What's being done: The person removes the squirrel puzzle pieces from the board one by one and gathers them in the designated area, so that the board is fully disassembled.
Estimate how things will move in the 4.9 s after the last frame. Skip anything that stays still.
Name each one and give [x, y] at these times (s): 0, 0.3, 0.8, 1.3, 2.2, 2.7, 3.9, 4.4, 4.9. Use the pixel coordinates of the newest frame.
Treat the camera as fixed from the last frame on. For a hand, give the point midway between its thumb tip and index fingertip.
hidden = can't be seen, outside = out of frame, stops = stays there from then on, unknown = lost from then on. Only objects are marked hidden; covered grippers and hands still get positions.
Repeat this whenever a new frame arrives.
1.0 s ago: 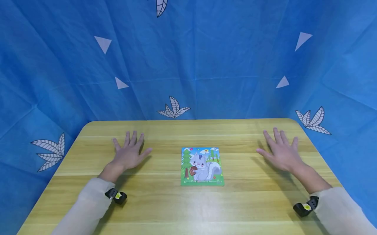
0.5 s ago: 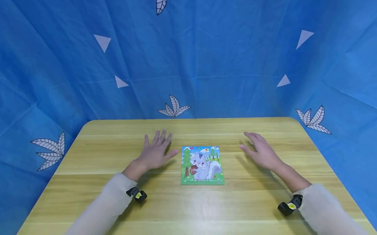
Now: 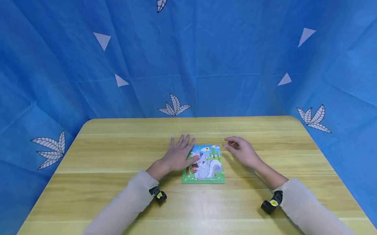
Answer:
puzzle corner piece with small trees: [214, 151] [214, 151] [214, 151] [214, 151] [213, 151] [213, 151] [213, 150] [215, 148] [235, 147]
left hand: [199, 147] [206, 150] [209, 154] [209, 155] unknown
right hand: [226, 143] [219, 147] [217, 148] [215, 149] [216, 146] [216, 146] [216, 144] [219, 141] [238, 140]

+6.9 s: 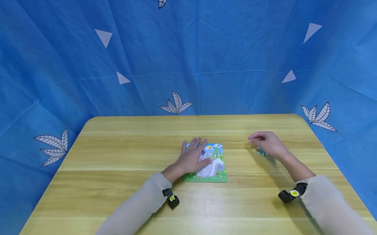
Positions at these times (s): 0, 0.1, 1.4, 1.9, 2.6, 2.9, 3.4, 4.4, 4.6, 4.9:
puzzle edge piece with blue sky: [206, 150] [206, 150] [206, 150] [206, 150] [204, 149] [204, 148] [204, 148] [239, 145] [245, 146] [247, 148]
left hand: [210, 149] [209, 148] [199, 152] stops
right hand: [249, 140] [246, 140] [212, 151] [211, 150] [212, 150] [211, 149] [211, 149] [245, 144] [251, 145] [253, 148]

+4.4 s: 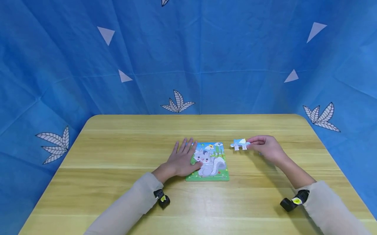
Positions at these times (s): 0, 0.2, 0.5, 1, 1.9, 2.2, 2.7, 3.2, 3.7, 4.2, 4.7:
puzzle edge piece with blue sky: [240, 144] [247, 146] [248, 147] stops
left hand: [201, 151] [201, 151] [201, 151] [201, 151] [195, 148] [192, 150] stops
right hand: [247, 144] [253, 145] [255, 148] [255, 147] [211, 146] [201, 148] [198, 152] stops

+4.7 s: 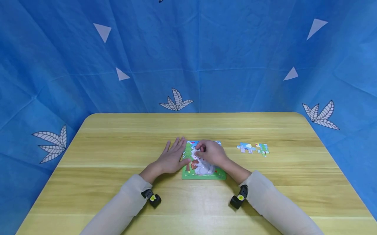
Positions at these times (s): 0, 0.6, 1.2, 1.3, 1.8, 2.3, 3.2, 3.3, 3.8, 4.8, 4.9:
puzzle corner piece with green treetop: [190, 148] [191, 146] [206, 144] [211, 143] [231, 143] stops
right hand: [197, 151] [198, 149] [211, 146] [216, 145] [236, 145] [236, 147] [219, 153] stops

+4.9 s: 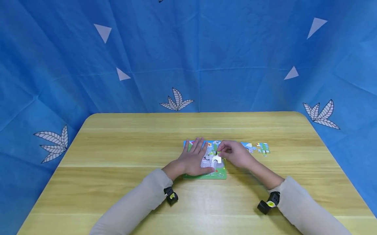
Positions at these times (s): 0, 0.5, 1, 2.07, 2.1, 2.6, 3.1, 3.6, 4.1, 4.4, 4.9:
puzzle edge piece with squirrel tail: [216, 159] [216, 159] [219, 157] [266, 164] stops
left hand: [212, 154] [212, 154] [212, 154] [212, 154] [212, 154] [212, 154] [212, 154] [211, 153] [202, 153] [198, 156] [197, 156]
right hand: [220, 153] [220, 151] [223, 149] [269, 156] [269, 157] [270, 157] [267, 156] [246, 154] [219, 154] [211, 154] [210, 157]

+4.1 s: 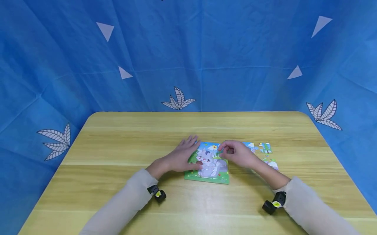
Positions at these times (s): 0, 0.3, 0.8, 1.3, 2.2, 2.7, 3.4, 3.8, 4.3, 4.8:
puzzle center piece with squirrel face: [207, 161] [207, 161] [207, 161] [207, 159] [206, 157] [216, 154] [248, 160] [253, 164] stops
right hand: [220, 153] [212, 153] [212, 157] [212, 156] [212, 154] [220, 152] [251, 155] [256, 158] [256, 158] [240, 152]

